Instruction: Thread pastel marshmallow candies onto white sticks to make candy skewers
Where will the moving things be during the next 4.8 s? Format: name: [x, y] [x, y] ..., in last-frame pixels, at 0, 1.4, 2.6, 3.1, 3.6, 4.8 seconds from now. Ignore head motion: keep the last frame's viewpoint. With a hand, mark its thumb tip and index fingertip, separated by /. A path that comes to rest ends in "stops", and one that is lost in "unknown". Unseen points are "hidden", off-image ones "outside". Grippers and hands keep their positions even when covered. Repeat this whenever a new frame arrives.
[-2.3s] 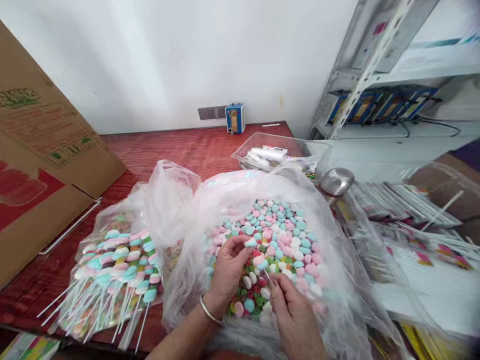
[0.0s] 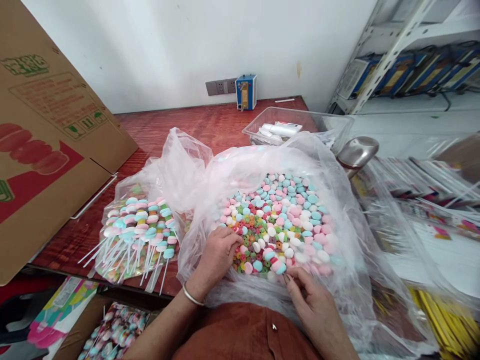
left hand: [239, 241]/[246, 242] [246, 241]/[250, 245] [250, 237]/[249, 238] [257, 237]/[250, 236] [260, 239]/[256, 238] [271, 234]/[278, 249]

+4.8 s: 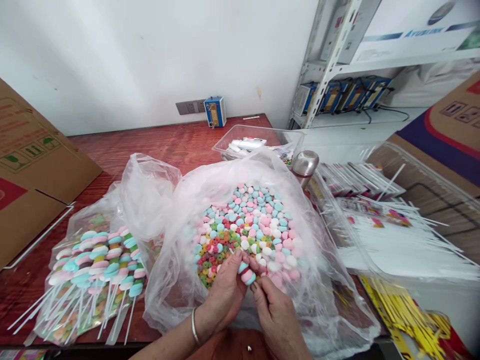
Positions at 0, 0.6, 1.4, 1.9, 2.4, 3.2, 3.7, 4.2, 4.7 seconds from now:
candy skewer with pink and blue marshmallows: [248, 276] [279, 260] [281, 256] [260, 265] [259, 269] [252, 260] [229, 263] [129, 274] [63, 258]
pink marshmallow: hidden hidden hidden [240, 232] [242, 239] [239, 236] [195, 242] [130, 250] hidden
left hand: [239, 249]/[248, 263] [245, 243]/[247, 245] [252, 232]/[254, 231] [242, 232]/[239, 230] [245, 243]/[242, 236] [232, 235]/[235, 233] [215, 217]/[223, 229] [124, 243]/[139, 235] [62, 244]/[70, 255]
right hand: [254, 285]/[249, 295] [283, 267]/[276, 277] [287, 264]/[275, 274] [266, 276]/[263, 289] [263, 277]/[260, 291] [255, 269]/[254, 283] unknown

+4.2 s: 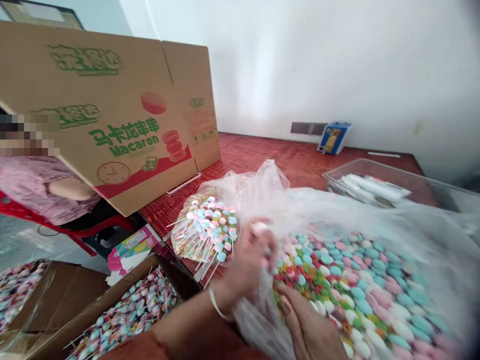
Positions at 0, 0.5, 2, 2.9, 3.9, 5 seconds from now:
candy skewer with pink and blue marshmallows: [263, 250] [197, 203] [188, 206] stops
white skewer stick: hidden hidden [319, 340] [382, 355] [374, 352] [366, 314]
left hand: [264, 224]/[264, 222] [199, 195]/[199, 204] [319, 337]/[316, 344] [299, 264]/[304, 269] [324, 271]/[325, 272] [343, 265]/[340, 255]
right hand: [285, 303]/[274, 288] outside outside outside/[376, 352] outside/[359, 342] [378, 352]/[361, 313]

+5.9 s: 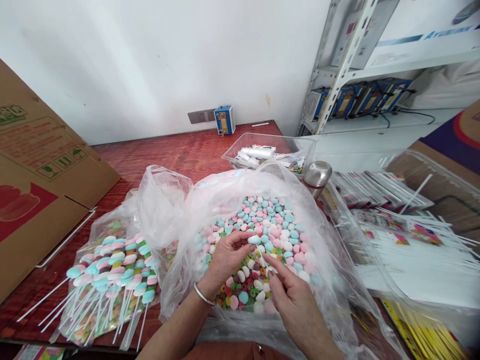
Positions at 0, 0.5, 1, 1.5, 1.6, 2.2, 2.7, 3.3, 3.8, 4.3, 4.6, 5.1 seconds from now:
white skewer stick: [263, 256] [266, 267] [265, 267] [261, 270] [262, 269] [261, 270] [262, 276] [264, 270] [276, 269] [269, 273] stops
blue and white marshmallow: [254, 240] [263, 261] [262, 262] [258, 265] [259, 264] [259, 264] [259, 270] [262, 264] [274, 263] [266, 268] stops
left hand: [257, 246]/[257, 236] [264, 266]/[268, 258] [219, 242]/[225, 239] [222, 248]/[228, 247] [227, 248]/[232, 248] [230, 247]/[234, 247] [241, 246]/[246, 247] [239, 251]/[244, 244] [252, 244]/[254, 248] [251, 243]/[252, 243] [257, 253]/[261, 252] [218, 257]/[222, 254]
right hand: [270, 273]/[261, 255] [266, 270]/[265, 270] [264, 269]/[265, 276] [260, 271]/[261, 280] [260, 271]/[260, 279] [260, 273]/[262, 281] [261, 277]/[262, 287] [265, 275]/[262, 277] [277, 276]/[275, 280] [270, 281]/[268, 284] [270, 281]/[265, 283] [271, 285]/[267, 288]

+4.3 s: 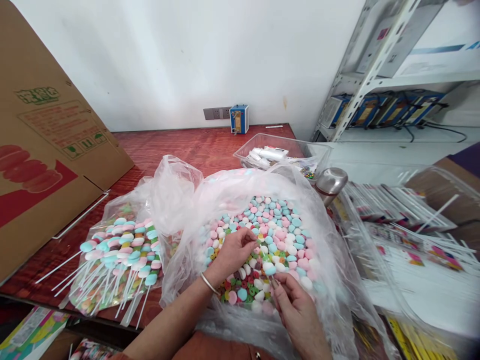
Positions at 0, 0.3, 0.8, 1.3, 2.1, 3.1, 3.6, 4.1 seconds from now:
white skewer stick: [271, 274] [271, 274] [271, 277] [260, 293] [268, 290] [271, 275] [266, 266] [231, 284]
blue and white marshmallow: [269, 268] [269, 268] [269, 271] [257, 288] [265, 284] [270, 264] [264, 259] [229, 280]
blue and white marshmallow: hidden hidden hidden hidden hidden [254, 273] [248, 266] [209, 251]
left hand: [255, 242]/[257, 242] [261, 253]/[265, 251] [222, 250]/[226, 248] [225, 261]/[229, 261] [239, 274]/[242, 270] [250, 268]/[255, 268] [252, 271]/[252, 262] [212, 255]/[210, 246]
right hand: [272, 281]/[268, 284] [272, 281]/[266, 283] [272, 285]/[268, 288] [262, 303]/[261, 309] [269, 298]/[263, 303] [257, 279]/[258, 275] [263, 276]/[257, 271] [233, 298]/[229, 298]

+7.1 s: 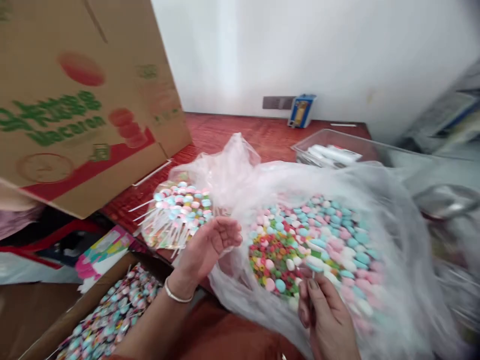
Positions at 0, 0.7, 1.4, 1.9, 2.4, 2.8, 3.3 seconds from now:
white skewer stick: [314, 269] [356, 310] [341, 303] [338, 304] [329, 296] [317, 295] [313, 296]
blue and white marshmallow: [315, 264] [357, 304] [341, 296] [337, 298] [328, 290] [314, 290] [310, 290]
blue and white marshmallow: [317, 246] [358, 284] [343, 277] [336, 277] [324, 269] [306, 268] [301, 268]
left hand: [214, 219]/[232, 222] [290, 268]/[292, 273] [281, 244]/[289, 243] [281, 235]/[287, 234] [293, 228]/[300, 226] [271, 249]/[272, 254] [277, 249]/[279, 251]
right hand: [309, 279]/[302, 275] [349, 317]/[337, 310] [340, 312]/[326, 305] [332, 312]/[320, 305] [333, 310]/[318, 298] [324, 313]/[312, 303] [320, 314]/[309, 308]

